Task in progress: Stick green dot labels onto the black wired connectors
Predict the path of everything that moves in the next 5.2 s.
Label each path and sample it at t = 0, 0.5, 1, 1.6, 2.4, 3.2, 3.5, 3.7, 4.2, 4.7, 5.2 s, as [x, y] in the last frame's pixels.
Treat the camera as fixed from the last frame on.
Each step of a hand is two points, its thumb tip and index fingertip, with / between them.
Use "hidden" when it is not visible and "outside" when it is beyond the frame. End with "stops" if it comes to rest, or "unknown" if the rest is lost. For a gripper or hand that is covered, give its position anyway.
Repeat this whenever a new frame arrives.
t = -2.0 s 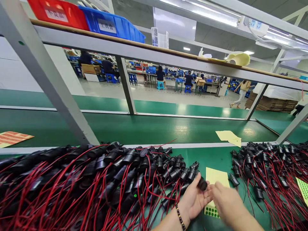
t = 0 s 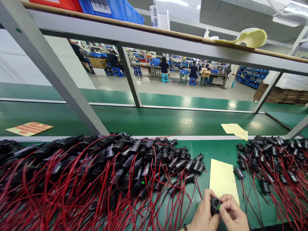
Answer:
yellow sheet of green dot labels: [223, 182] [223, 182] [223, 182] [223, 182] [223, 182] [223, 182] [223, 182] [219, 180] [216, 178] stops
black wired connector: [215, 206] [216, 207] [217, 207] [215, 208] [190, 168] hidden hidden hidden hidden hidden hidden
black wired connector: hidden hidden hidden hidden hidden [223, 195] [209, 196] [208, 196] [207, 195] [210, 197] [219, 205]
left hand: [218, 215]/[215, 202] [218, 213]/[215, 203] [214, 218]/[216, 203] [215, 218]/[216, 202] [189, 170]/[191, 163] [225, 197]/[227, 189] [216, 192]/[216, 197] [213, 192]/[214, 193] [212, 191]/[212, 192] [217, 205]/[214, 196] [219, 215]/[220, 203]
right hand: [221, 205]/[222, 214] [220, 208]/[222, 217] [218, 207]/[219, 200] [221, 213]/[217, 200] [235, 194]/[233, 188] [231, 199]/[231, 198] [236, 196]/[234, 200] [228, 194]/[225, 196] [227, 193]/[224, 197] [229, 193]/[229, 199] [226, 208]/[226, 217]

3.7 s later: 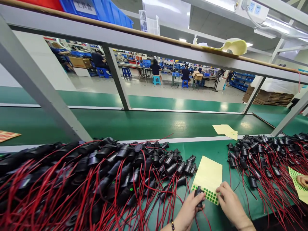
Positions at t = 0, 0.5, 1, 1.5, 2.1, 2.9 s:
black wired connector: [199, 198] [198, 197] [201, 198] [210, 205] [210, 205] [215, 208]
left hand: [204, 192]/[205, 194] [203, 192]/[204, 193] [208, 206]/[206, 197] [210, 215]/[211, 203] [211, 212]/[211, 203] [212, 213]/[216, 199]
right hand: [219, 193]/[216, 196] [218, 193]/[216, 197] [219, 192]/[220, 198] [216, 206]/[216, 216] [215, 207]/[216, 217] [214, 212]/[211, 199]

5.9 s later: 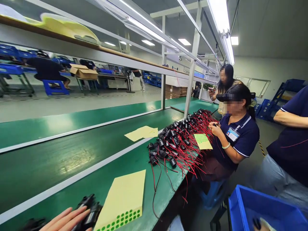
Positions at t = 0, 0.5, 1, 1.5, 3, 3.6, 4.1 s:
yellow sheet of green dot labels: [123, 201] [123, 201] [123, 201] [120, 214] [104, 220] stops

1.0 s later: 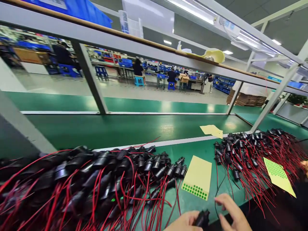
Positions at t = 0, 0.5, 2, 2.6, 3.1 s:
black wired connector: hidden [188, 201] [197, 208] [198, 208] [198, 214]

